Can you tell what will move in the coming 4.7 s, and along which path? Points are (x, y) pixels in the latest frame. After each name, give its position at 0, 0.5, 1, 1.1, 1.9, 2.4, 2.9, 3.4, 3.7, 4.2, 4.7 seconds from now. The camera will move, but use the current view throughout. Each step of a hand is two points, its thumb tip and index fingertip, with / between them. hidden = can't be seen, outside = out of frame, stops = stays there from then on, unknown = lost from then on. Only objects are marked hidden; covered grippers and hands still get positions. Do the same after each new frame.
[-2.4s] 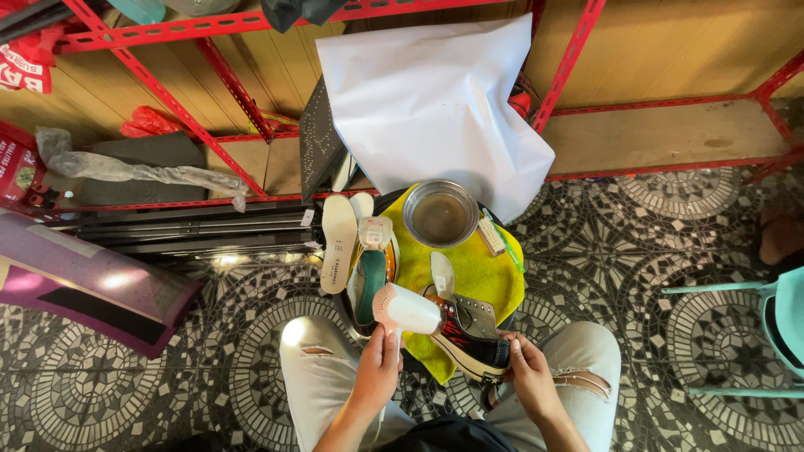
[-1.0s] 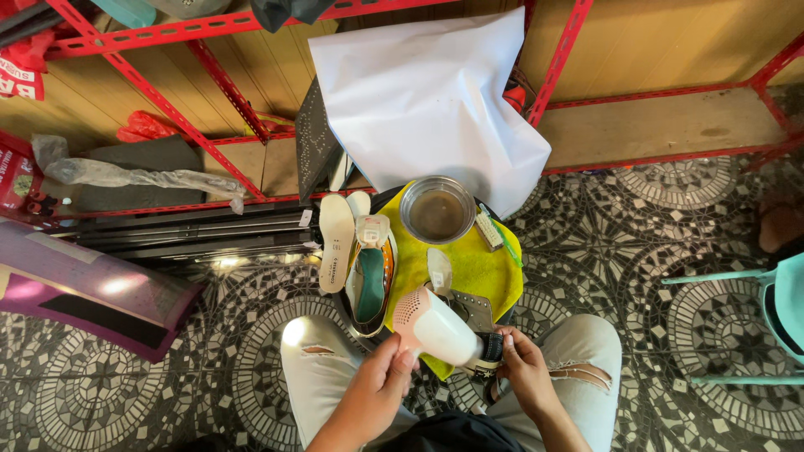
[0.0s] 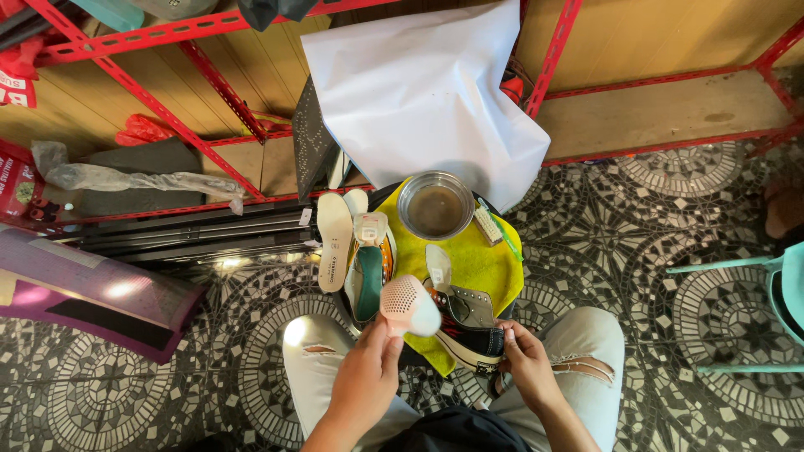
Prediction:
pink and white hair dryer: (408, 308) (402, 304) (415, 315) (394, 300) (427, 324) (390, 302) (384, 295) (379, 307) (402, 333) (410, 356) (446, 361)
black sneaker with flame print: (467, 326) (464, 328) (467, 328) (462, 327) (471, 329) (466, 326) (479, 319) (464, 289) (456, 304) (441, 310) (435, 304)
left hand: (397, 340)/(395, 316) (391, 336)/(387, 308) (403, 343)/(406, 345) (384, 334)/(379, 311) (409, 350)/(410, 357) (378, 330)/(383, 330) (370, 322)/(374, 331) (365, 340)/(378, 345) (389, 371)/(397, 371) (411, 405)/(399, 366) (439, 421)/(423, 365)
right hand: (507, 329)/(494, 333) (507, 329)/(494, 336) (507, 330)/(494, 334) (507, 330)/(495, 336) (506, 331)/(496, 338) (513, 331)/(502, 335) (509, 331)/(520, 344) (461, 342)/(488, 337) (450, 358)/(479, 363) (437, 375)/(465, 368) (489, 384)/(471, 365)

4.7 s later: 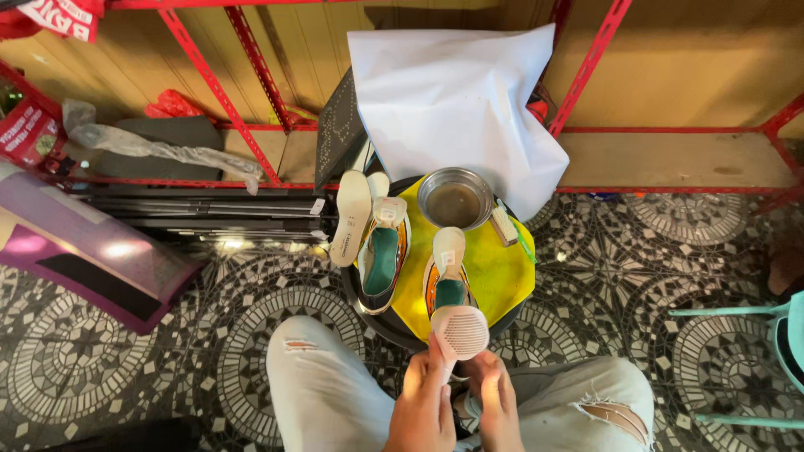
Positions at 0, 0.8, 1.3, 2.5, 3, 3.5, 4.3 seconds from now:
pink and white hair dryer: (459, 333) (510, 327) (516, 327) (482, 331) (516, 334) (538, 345) (551, 350)
black sneaker with flame print: (448, 284) (449, 304) (450, 304) (422, 277) (418, 274) (445, 331) (450, 322)
left hand: (444, 394)/(434, 334) (483, 392)/(453, 317) (449, 311)/(425, 296) (421, 305)/(385, 282) (418, 299)/(375, 270) (437, 311)/(444, 296) (449, 307)/(445, 309)
right hand: (497, 368)/(477, 352) (498, 342)/(492, 367) (504, 337)/(497, 375) (470, 345)/(470, 369) (505, 349)/(490, 363) (529, 355)/(509, 387) (543, 354)/(525, 379)

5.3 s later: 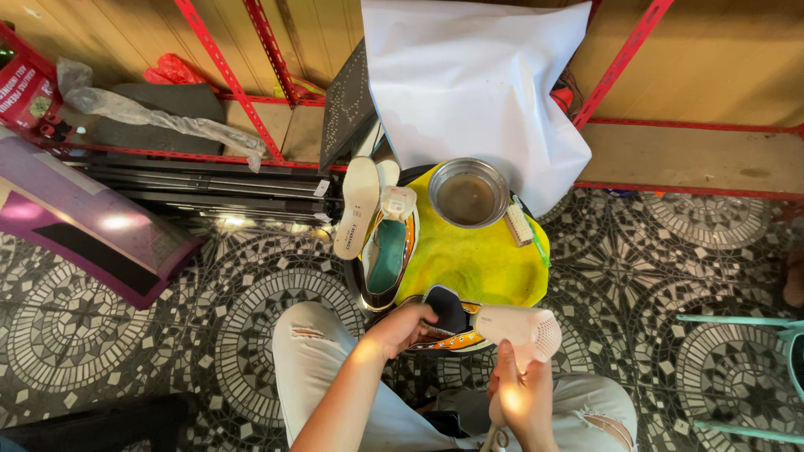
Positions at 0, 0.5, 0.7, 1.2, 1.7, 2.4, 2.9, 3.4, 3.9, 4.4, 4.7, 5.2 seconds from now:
pink and white hair dryer: (519, 330) (510, 322) (495, 320) (458, 317) (453, 317) (490, 316) (493, 317) (506, 317) (507, 319) (516, 318) (517, 315) (474, 324)
black sneaker with flame print: (446, 324) (441, 323) (437, 322) (425, 324) (421, 326) (432, 325) (434, 326) (437, 327) (436, 327) (438, 325) (439, 324) (427, 325)
left hand: (435, 318)/(431, 312) (431, 315)/(426, 316) (435, 297)/(440, 298) (399, 283)/(447, 297) (388, 284)/(445, 302) (390, 284)/(448, 303) (390, 284)/(447, 303) (392, 286)/(449, 306) (389, 276)/(452, 299) (391, 276)/(452, 296) (385, 278)/(449, 294) (387, 277)/(448, 289)
right hand: (506, 343)/(500, 373) (498, 336)/(493, 360) (484, 337)/(485, 356) (449, 337)/(455, 325) (441, 338)/(457, 321) (478, 333)/(487, 319) (481, 333)/(496, 317) (492, 331)/(502, 323) (495, 336)/(495, 372) (501, 332)/(511, 325) (501, 326)/(518, 321) (463, 345)/(470, 322)

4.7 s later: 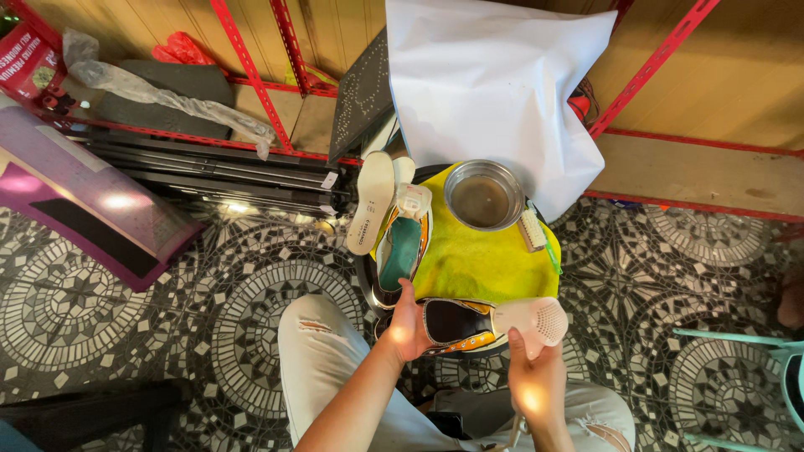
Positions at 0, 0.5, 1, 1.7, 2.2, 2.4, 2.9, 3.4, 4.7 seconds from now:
pink and white hair dryer: (531, 321) (489, 328) (483, 319) (472, 304) (519, 312) (495, 326) (522, 319) (491, 330) (523, 318)
right hand: (516, 332)/(531, 328) (478, 349)/(484, 326) (472, 338)/(478, 320) (460, 323)/(469, 344) (504, 325)/(514, 336) (487, 344)/(495, 377) (507, 332)/(513, 342) (482, 350)/(486, 359) (509, 330)/(524, 325)

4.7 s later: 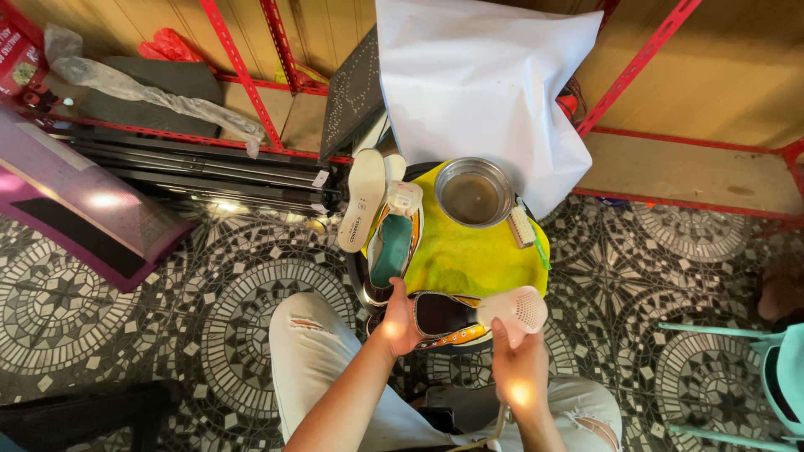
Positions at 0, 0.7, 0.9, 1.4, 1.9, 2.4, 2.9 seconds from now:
pink and white hair dryer: (513, 311) (476, 298) (449, 302) (481, 295) (490, 308) (488, 310) (509, 306)
left hand: (393, 276)/(449, 289) (394, 273)/(449, 282) (394, 273)/(446, 282) (397, 273)/(452, 289) (439, 296)/(451, 298) (433, 324)/(449, 301) (438, 290)/(452, 289)
right hand: (499, 323)/(513, 318) (464, 314)/(479, 301) (443, 321)/(449, 307) (468, 311)/(490, 301) (478, 323)/(482, 346) (479, 326)/(482, 346) (494, 318)/(497, 325)

